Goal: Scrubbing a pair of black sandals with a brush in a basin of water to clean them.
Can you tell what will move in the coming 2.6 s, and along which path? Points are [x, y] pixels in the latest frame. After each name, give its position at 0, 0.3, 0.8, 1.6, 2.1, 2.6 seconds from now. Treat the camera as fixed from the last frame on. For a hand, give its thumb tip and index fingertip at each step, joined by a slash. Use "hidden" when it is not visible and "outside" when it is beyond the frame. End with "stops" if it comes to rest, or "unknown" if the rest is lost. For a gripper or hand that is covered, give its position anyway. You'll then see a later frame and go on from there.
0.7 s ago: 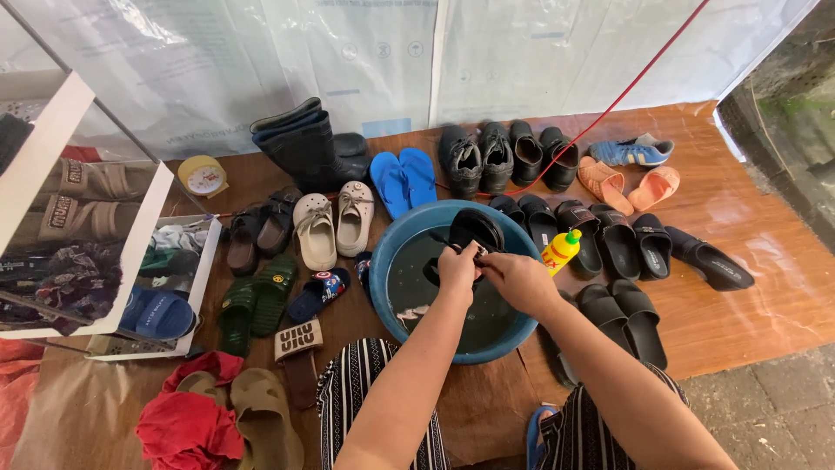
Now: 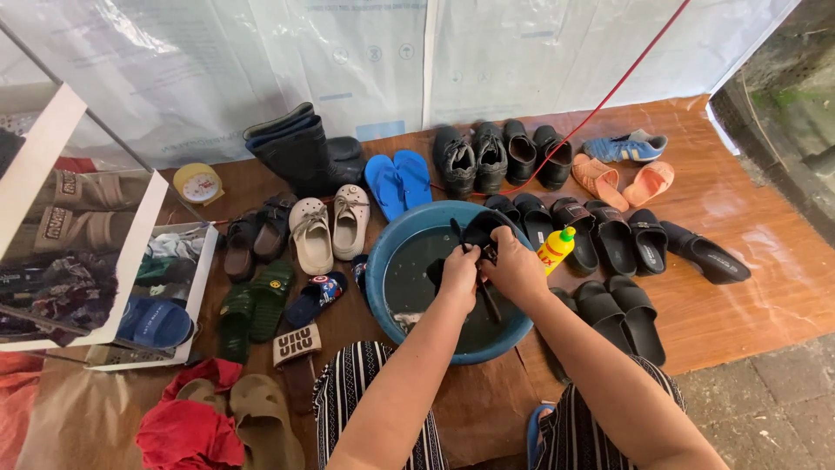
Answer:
black slide sandal: [488, 239] [490, 254] [496, 253] [504, 248] [514, 231] [517, 237]
thin black brush: [474, 268] [460, 225] [479, 236] [473, 237] hidden hidden
left hand: [477, 243]/[474, 245] [461, 238]/[457, 239] [474, 246]/[473, 231] [473, 243]/[473, 235] [428, 308]/[424, 309] [429, 308]/[427, 319]
right hand: [488, 263]/[496, 239] [505, 257]/[511, 238] [510, 260]/[520, 240] [518, 250]/[532, 231] [528, 237]/[544, 221] [531, 237]/[546, 228]

